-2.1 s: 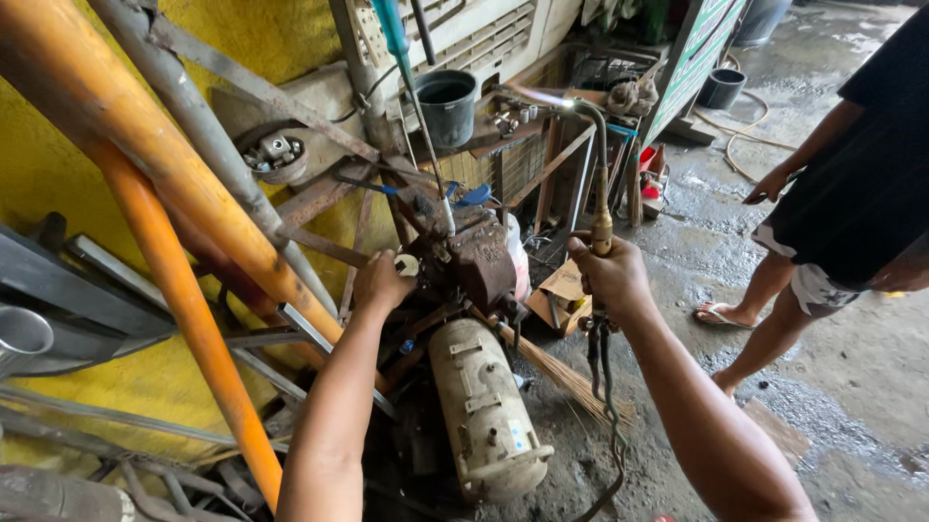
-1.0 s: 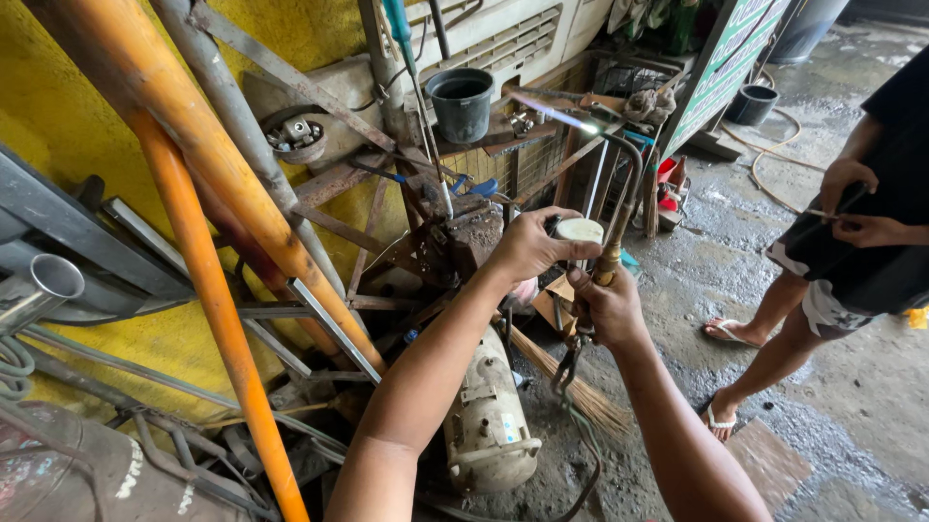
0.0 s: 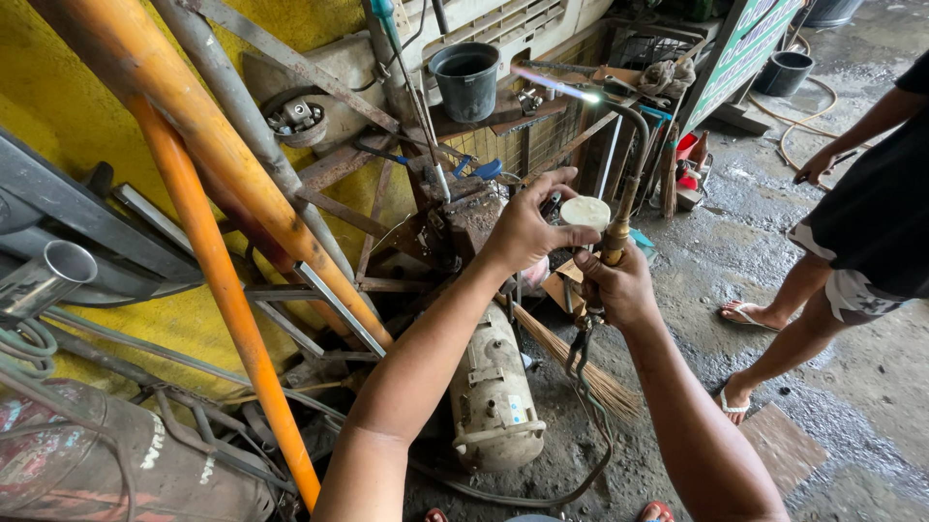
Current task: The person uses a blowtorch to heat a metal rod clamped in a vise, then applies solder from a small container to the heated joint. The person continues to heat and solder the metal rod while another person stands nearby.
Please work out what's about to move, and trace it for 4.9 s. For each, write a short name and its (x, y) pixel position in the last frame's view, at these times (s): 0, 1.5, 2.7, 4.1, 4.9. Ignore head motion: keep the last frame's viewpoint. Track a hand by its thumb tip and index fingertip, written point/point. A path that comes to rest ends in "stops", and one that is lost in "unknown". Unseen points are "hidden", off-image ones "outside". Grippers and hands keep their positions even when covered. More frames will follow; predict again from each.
brass gas blowtorch: (615, 239) (639, 238) (656, 229) (692, 232) (685, 222)
small round dish of white flux: (585, 213) (557, 256) (572, 254) (607, 258) (602, 256)
small dark jar with white rim: (584, 241) (591, 238) (600, 232) (632, 229) (626, 226)
left hand: (592, 237)/(571, 169) (574, 285)/(545, 220) (589, 285)/(561, 224) (621, 289)/(592, 230) (619, 288)/(592, 230)
right hand: (579, 253)/(584, 240) (598, 257)/(605, 217) (611, 246)/(625, 202) (647, 240)/(666, 200) (642, 237)/(668, 194)

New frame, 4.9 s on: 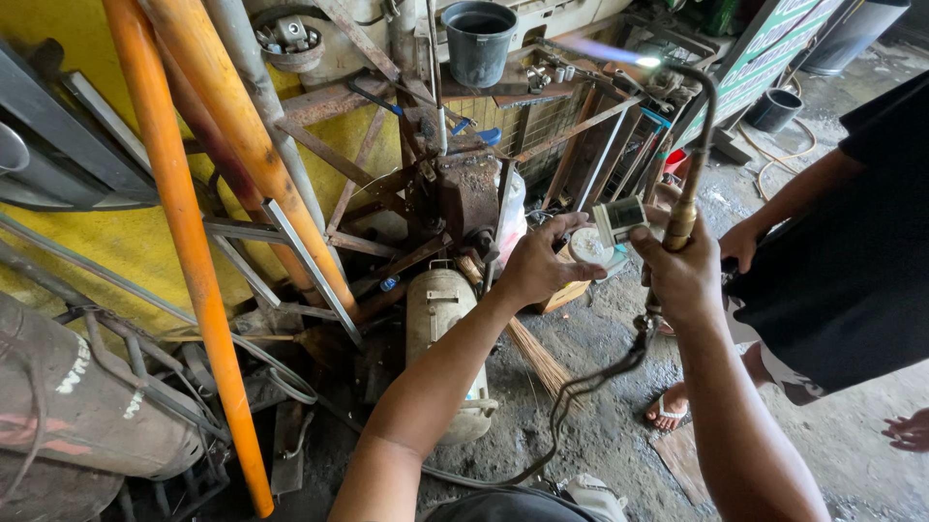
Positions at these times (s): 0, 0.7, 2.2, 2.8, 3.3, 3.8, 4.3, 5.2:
brass gas blowtorch: (681, 222) (695, 230) (711, 240) (685, 265) (660, 284) (645, 291) (647, 284) (634, 278)
small round dish of white flux: (589, 245) (590, 246) (580, 240) (619, 234) (622, 253) (616, 248) (629, 245) (537, 233)
small dark jar with white rim: (621, 218) (623, 220) (649, 215) (640, 246) hidden hidden hidden hidden
small black lighter: hidden hidden (546, 243) (579, 238) hidden hidden hidden hidden
left hand: (602, 279)/(583, 218) (600, 279)/(579, 218) (590, 267)/(570, 216) (627, 269)/(605, 208) (631, 290)/(607, 231) (627, 279)/(604, 227) (641, 284)/(614, 230) (550, 261)/(521, 229)
right hand: (637, 230)/(668, 192) (639, 228)/(675, 185) (664, 232)/(686, 198) (648, 254)/(657, 231) (638, 272)/(629, 258) (619, 280)/(623, 250) (620, 281)/(622, 252) (606, 275)/(631, 241)

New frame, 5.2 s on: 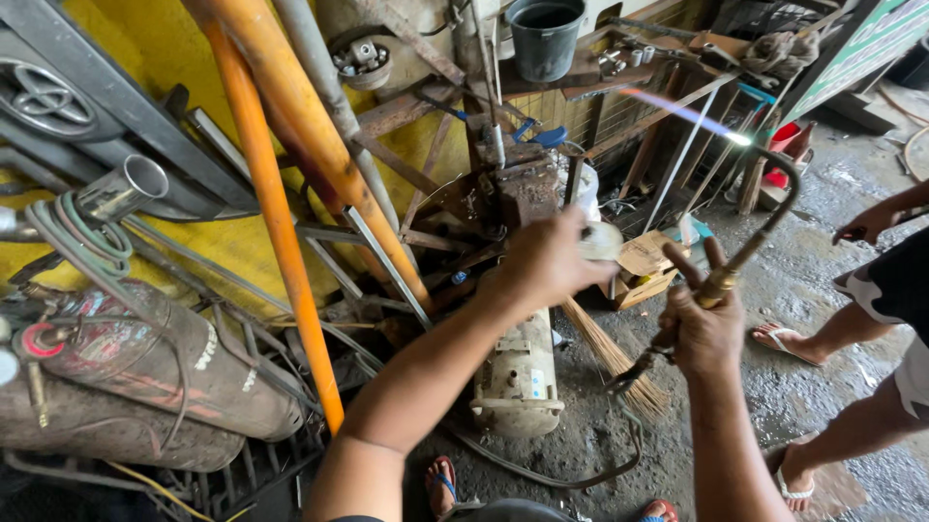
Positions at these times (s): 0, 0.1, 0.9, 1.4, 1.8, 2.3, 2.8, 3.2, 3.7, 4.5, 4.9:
brass gas blowtorch: (716, 286) (731, 288) (733, 291) (706, 272) (793, 270) (859, 276) (818, 231) (809, 223) (809, 214) (796, 211) (787, 220)
small round dish of white flux: (599, 242) (511, 231) (456, 195) stops
left hand: (616, 269)/(585, 235) (525, 260)/(501, 217) (471, 213)/(439, 178) (674, 327)/(679, 296) (792, 318)/(779, 316) (865, 325)/(852, 317) (832, 273)/(823, 266) (816, 266)/(808, 258) (814, 261)/(809, 250) (805, 256)/(793, 256) (793, 264)/(787, 265)
right hand: (680, 283)/(714, 243) (697, 279)/(729, 243) (694, 290)/(716, 259) (670, 262)/(663, 266) (809, 329)/(782, 314) (836, 360)/(815, 343) (810, 313)/(787, 307) (797, 306)/(775, 299) (795, 299)/(776, 292) (786, 299)/(765, 293) (819, 314)/(789, 283)

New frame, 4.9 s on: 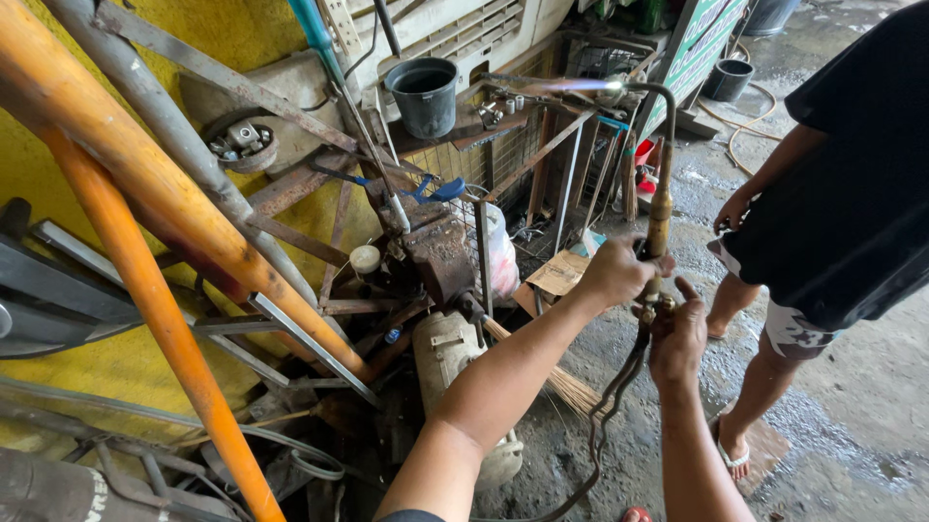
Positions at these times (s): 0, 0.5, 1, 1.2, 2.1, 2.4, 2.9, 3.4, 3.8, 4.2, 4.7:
brass gas blowtorch: (659, 226) (666, 280) (660, 276) (639, 295) (570, 350) (540, 346) (554, 311) (518, 338) (459, 304) (452, 290) (447, 286)
thin solder wire: (341, 273) (341, 273) (341, 273) (345, 268) (294, 260) (338, 237) (371, 247) (350, 249) (277, 227) stops
small black lighter: hidden hidden hidden hidden (254, 275) (298, 260) (317, 289) (295, 286) (239, 254) (240, 250) (267, 229)
left hand: (673, 262)/(669, 263) (665, 331)/(660, 319) (399, 294)/(394, 301) (348, 259)/(344, 259) (282, 260)/(300, 253) (319, 238)/(336, 231) (336, 263)/(343, 254) (325, 258)/(326, 251) (268, 232)/(268, 225) (268, 226)/(268, 217) (276, 220)/(276, 216)
right hand: (704, 300)/(676, 278) (660, 294)/(633, 281) (652, 288)/(638, 299) (633, 307)/(621, 316) (563, 364)/(555, 359) (535, 358)/(527, 356) (554, 322)/(542, 325) (513, 349)/(508, 349) (452, 311)/(452, 319) (444, 299)/(448, 313) (441, 295)/(443, 311)

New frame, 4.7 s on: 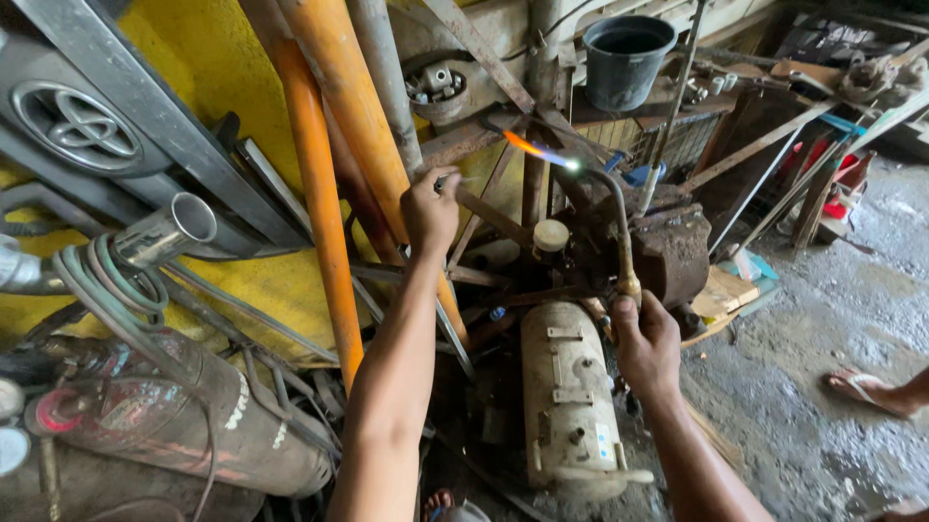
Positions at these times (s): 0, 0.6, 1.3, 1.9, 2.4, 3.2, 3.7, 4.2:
brass gas blowtorch: (629, 289) (630, 299) (631, 297) (743, 363) (742, 341) (666, 353) (660, 339) (659, 332)
thin solder wire: (479, 182) (478, 182) (489, 213) (495, 231) (485, 215) (545, 235) (551, 233) (562, 227)
small black lighter: (441, 184) (427, 207) (449, 227) (462, 239) (441, 235) (481, 270) (488, 265) (496, 259)
left hand: (452, 177)/(452, 172) (459, 181)/(461, 180) (418, 191)/(412, 186) (487, 223)/(487, 229) (464, 213)/(464, 217) (516, 246)/(515, 238) (526, 243)/(523, 232) (535, 239)/(532, 228)
right hand: (622, 298)/(614, 315) (621, 308)/(613, 322) (623, 302)/(613, 313) (735, 373)/(712, 375) (743, 353)/(707, 360) (667, 366)/(635, 375) (661, 353)/(628, 362) (659, 344)/(630, 356)

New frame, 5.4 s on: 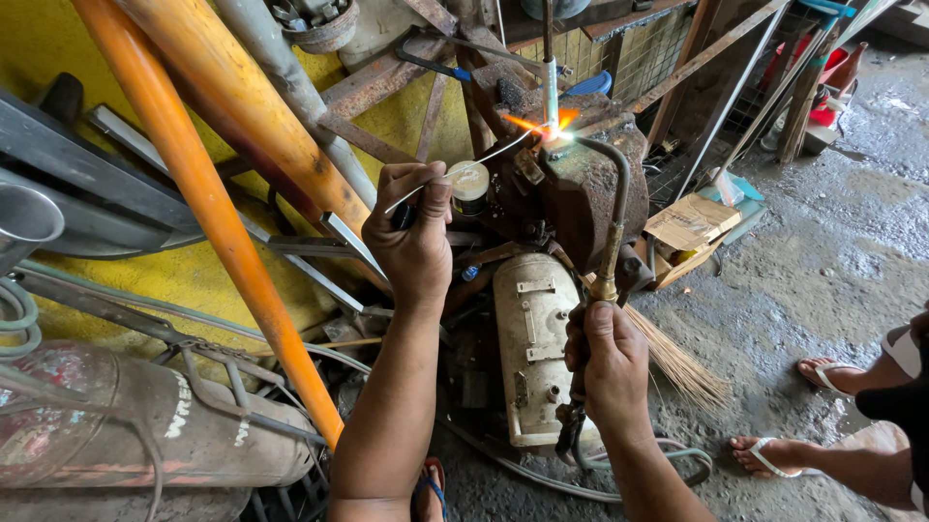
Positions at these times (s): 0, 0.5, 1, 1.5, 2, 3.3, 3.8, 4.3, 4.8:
brass gas blowtorch: (604, 291) (602, 285) (596, 274) stops
small black lighter: (402, 215) (412, 211) (418, 203) (413, 209) (411, 210) (410, 218) (401, 223) (412, 217) (405, 223)
right hand: (603, 306)/(575, 325) (603, 297)/(577, 316) (595, 287)/(575, 315) (598, 288)/(575, 312) (599, 281)/(573, 300) (597, 286)/(571, 307) stops

